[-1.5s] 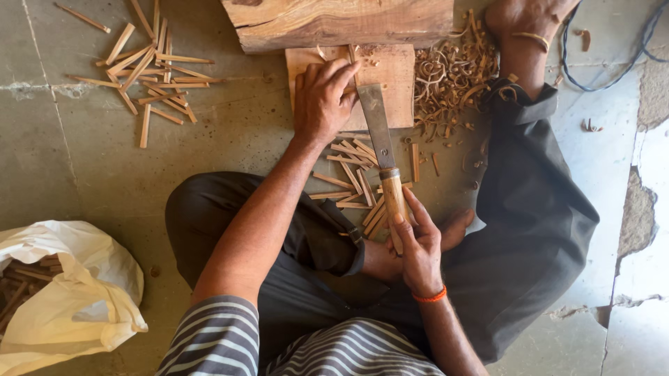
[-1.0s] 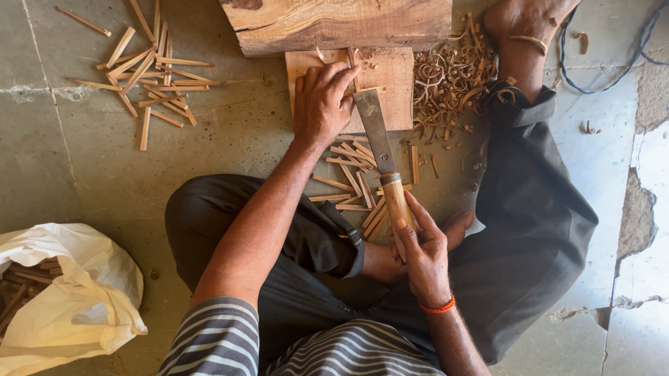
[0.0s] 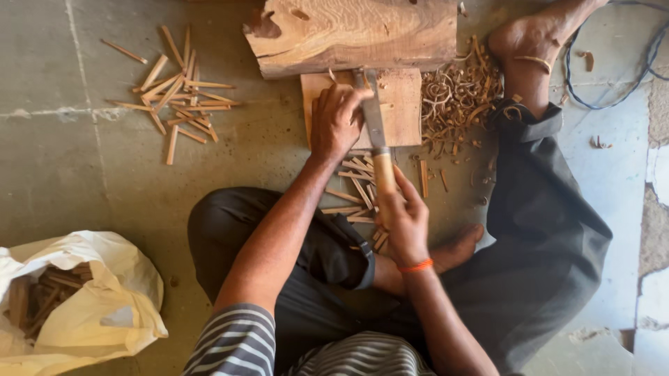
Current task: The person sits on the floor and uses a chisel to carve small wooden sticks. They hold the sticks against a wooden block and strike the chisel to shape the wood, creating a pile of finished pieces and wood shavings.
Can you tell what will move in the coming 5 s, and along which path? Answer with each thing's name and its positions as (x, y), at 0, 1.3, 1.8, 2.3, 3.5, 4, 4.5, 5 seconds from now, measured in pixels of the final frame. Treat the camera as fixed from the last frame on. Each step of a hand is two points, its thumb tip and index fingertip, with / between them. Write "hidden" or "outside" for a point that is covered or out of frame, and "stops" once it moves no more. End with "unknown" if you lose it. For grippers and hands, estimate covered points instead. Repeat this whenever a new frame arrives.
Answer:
wooden-handled chisel: (380, 150) (405, 192) (397, 190) (381, 154) (397, 190) (384, 152) (416, 172) (395, 185)
left hand: (362, 115)/(364, 103) (368, 118)/(375, 90) (365, 115)/(373, 94) (365, 114)/(372, 115) (367, 117)/(373, 105) (367, 116)/(373, 113) (370, 118)/(371, 102) (365, 114)/(369, 99)
right hand: (389, 195)/(391, 173) (412, 242)/(420, 213) (406, 237)/(413, 212) (385, 194)/(394, 170) (407, 235)/(415, 208) (388, 198)/(398, 175) (419, 219)/(422, 193) (401, 230)/(410, 204)

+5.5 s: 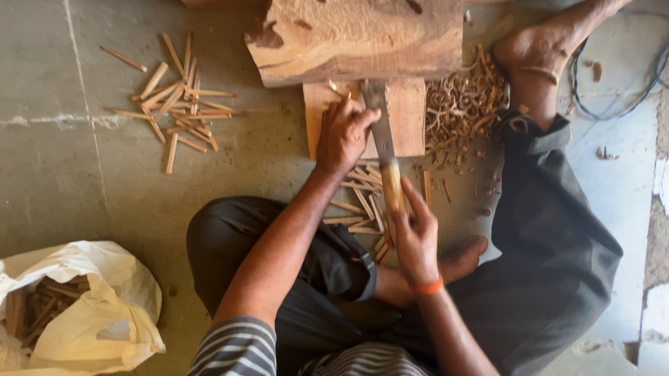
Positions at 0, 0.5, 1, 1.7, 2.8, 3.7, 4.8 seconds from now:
wooden-handled chisel: (388, 161) (431, 179) (430, 190) (395, 189) (409, 204) (400, 202) (386, 171)
left hand: (369, 121)/(376, 115) (380, 106)/(372, 98) (379, 108)/(371, 97) (371, 119)/(376, 109) (364, 105)/(359, 97) (376, 121)/(368, 121) (366, 120)/(371, 108)
right hand: (393, 206)/(402, 178) (433, 230)/(440, 201) (431, 236)/(441, 210) (403, 232)/(410, 205) (415, 248)/(419, 222) (401, 241)/(405, 217) (390, 215)/(399, 188)

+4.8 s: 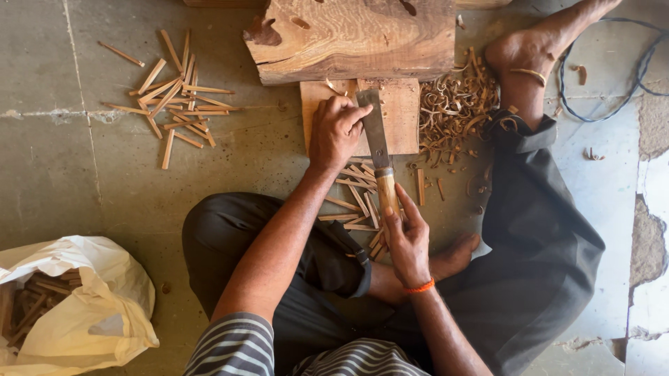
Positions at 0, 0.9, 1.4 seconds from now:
wooden-handled chisel: (383, 169) (404, 198) (399, 200)
small wooden stick: (361, 91) (280, 97) hidden
left hand: (363, 123)/(367, 110) (258, 92)/(257, 86) (355, 88)/(336, 77)
right hand: (387, 211)/(395, 187) (404, 235)/(408, 214) (399, 238)/(400, 218)

